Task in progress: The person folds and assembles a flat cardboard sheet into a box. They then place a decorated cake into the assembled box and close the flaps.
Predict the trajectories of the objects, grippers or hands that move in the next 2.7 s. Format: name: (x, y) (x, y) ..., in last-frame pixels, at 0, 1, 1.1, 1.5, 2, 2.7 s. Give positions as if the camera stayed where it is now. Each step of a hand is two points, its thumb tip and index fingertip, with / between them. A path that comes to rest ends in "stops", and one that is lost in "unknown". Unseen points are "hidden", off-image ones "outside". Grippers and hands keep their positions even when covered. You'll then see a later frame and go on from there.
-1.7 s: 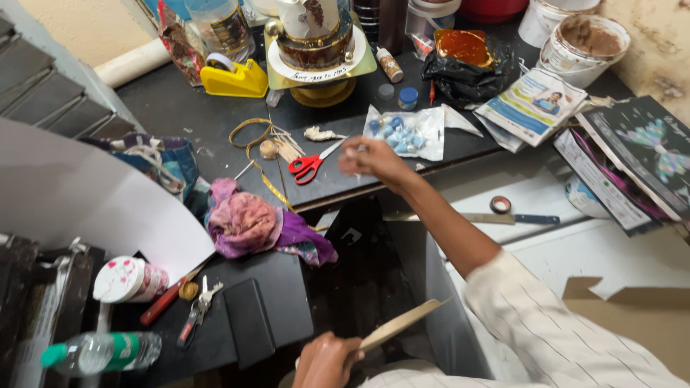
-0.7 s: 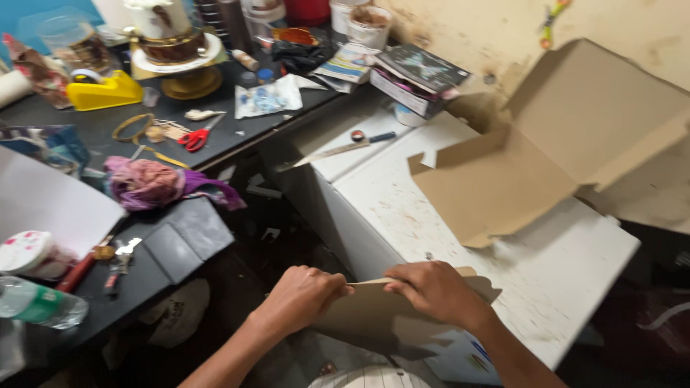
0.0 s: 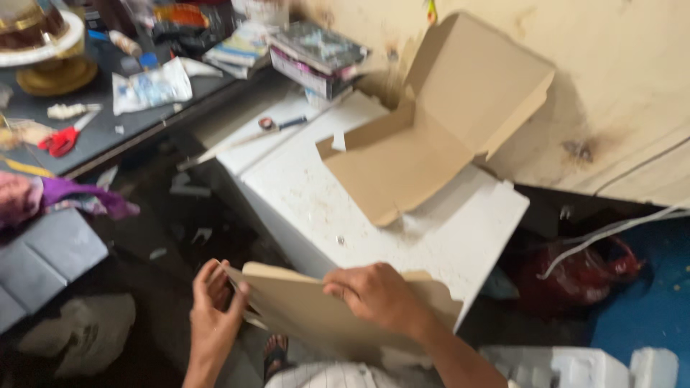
brown cardboard cake box: (334, 318) (263, 234) (255, 241) (259, 261) (293, 305) (273, 305)
left hand: (249, 285)/(217, 259) (225, 239)/(233, 239) (221, 241)/(228, 243) (206, 255)/(209, 260) (246, 330)/(243, 337) (214, 350)/(195, 320)
right hand: (326, 291)/(326, 285) (340, 236)/(391, 210) (341, 237)/(384, 212) (332, 248)/(336, 236) (337, 309)/(339, 312) (310, 321)/(309, 318)

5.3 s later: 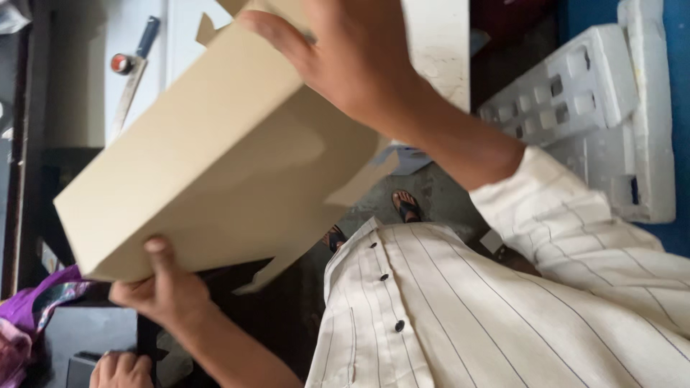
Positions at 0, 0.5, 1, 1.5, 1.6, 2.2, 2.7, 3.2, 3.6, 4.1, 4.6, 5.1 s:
brown cardboard cake box: (232, 172) (252, 196) (249, 257) (324, 255) (332, 265) (307, 264) (305, 228) (308, 226) (318, 249) (303, 267) (318, 250) (299, 256)
left hand: (157, 241)/(161, 236) (196, 274)/(198, 270) (161, 311)/(172, 306) (299, 299)/(298, 303) (315, 309)/(299, 325) (283, 285)/(253, 276) (274, 276)/(288, 292) (262, 274)/(277, 264) (270, 287)/(283, 275) (256, 302)/(266, 295) (282, 298)/(282, 288) (328, 343)/(331, 350)
right hand: (288, 46)/(311, 11) (327, 121)/(346, 51) (276, 155)/(278, 171) (363, 202)/(357, 200) (376, 212)/(371, 208) (352, 214)/(341, 206) (295, 161)/(295, 155) (340, 167)/(337, 162) (382, 206)/(384, 200) (365, 238)/(360, 245) (378, 216)/(384, 234) (278, 223)/(278, 219)

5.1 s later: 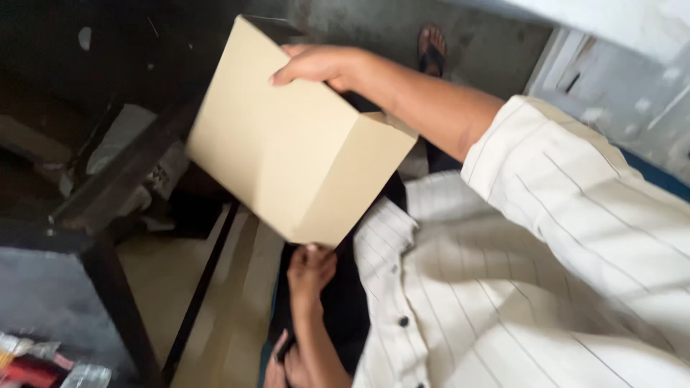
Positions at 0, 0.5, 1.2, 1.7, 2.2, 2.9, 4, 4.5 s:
brown cardboard cake box: (291, 135) (268, 90) (503, 168) (551, 225) (589, 249) (603, 271) (459, 180) (427, 217)
left hand: (316, 243)/(315, 241) (271, 165)/(214, 124) (435, 144)/(440, 107) (564, 220)/(513, 220) (617, 250)/(558, 256) (648, 366)/(641, 333) outside unknown
right hand: (268, 84)/(262, 65) (312, 137)/(287, 117) (607, 239)/(551, 218) (586, 269)/(579, 207) (630, 256)/(624, 235) (689, 275)/(660, 245) outside/(509, 1) outside

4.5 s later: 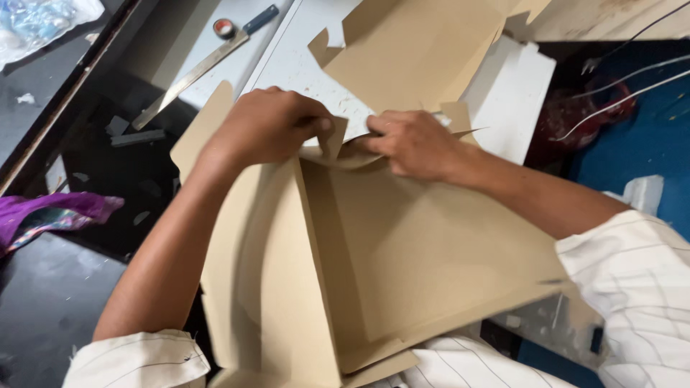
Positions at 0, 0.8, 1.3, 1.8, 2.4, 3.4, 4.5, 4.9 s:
brown cardboard cake box: (361, 259) (330, 135) (302, 101) (304, 92) (309, 95) (325, 96) (327, 86) (323, 90)
left hand: (324, 126)/(326, 123) outside outside outside outside outside (319, 5)/outside outside
right hand: (394, 149)/(360, 144) (393, 73)/(364, 61) (387, 63)/(367, 58) (392, 54)/(374, 46) (396, 61)/(380, 53) (393, 49)/(378, 34) (399, 42)/(375, 25) (398, 36)/(378, 22)

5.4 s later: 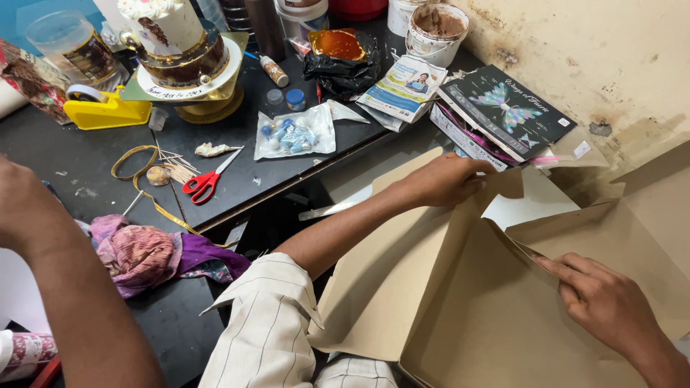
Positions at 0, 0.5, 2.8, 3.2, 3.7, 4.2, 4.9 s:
brown cardboard cake box: (453, 291) (451, 296) (431, 279) (398, 257) (440, 272) (436, 274) (451, 270)
brown cardboard cake box: (636, 237) (636, 237) (639, 331) (666, 284) outside (678, 348) outside
left hand: (480, 186)/(492, 173) (477, 178)/(484, 170) (385, 283)/(386, 284) (339, 294)/(347, 293) (395, 302)/(395, 301) (413, 307)/(402, 307) (473, 340)/(470, 340)
right hand: (565, 284)/(542, 258) (553, 282)/(518, 244) outside (633, 339)/(647, 329) (537, 381)/(537, 380) (543, 378)/(552, 374) outside/(583, 387)

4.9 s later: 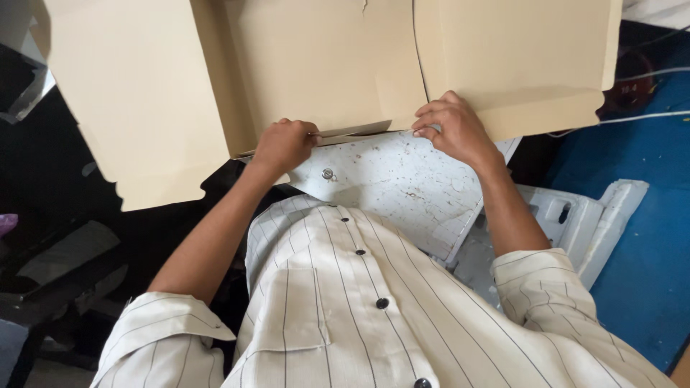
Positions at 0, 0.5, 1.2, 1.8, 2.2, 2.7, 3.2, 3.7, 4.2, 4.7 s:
brown cardboard cake box: (259, 75) (256, 75) (255, 74) (255, 72) (250, 70) (265, 67) (265, 73) (252, 65) stops
brown cardboard cake box: (496, 59) (503, 57) (480, 22) stops
left hand: (317, 139)/(317, 140) (320, 146)/(323, 145) (264, 45)/(252, 27) (326, 129)/(314, 67) (319, 129)/(306, 67) (284, 110)/(268, 76) (301, 115)/(290, 85) (283, 100)/(268, 78) (292, 83)/(282, 61) (254, 102)/(246, 84)
right hand: (418, 134)/(416, 129) (393, 140)/(395, 137) (376, 28)/(386, 3) (387, 66)/(406, 25) (363, 58)/(394, 32) (395, 86)/(409, 59) (334, 112)/(338, 85) (337, 112)/(342, 88) (342, 114)/(343, 91) (340, 116)/(342, 94)

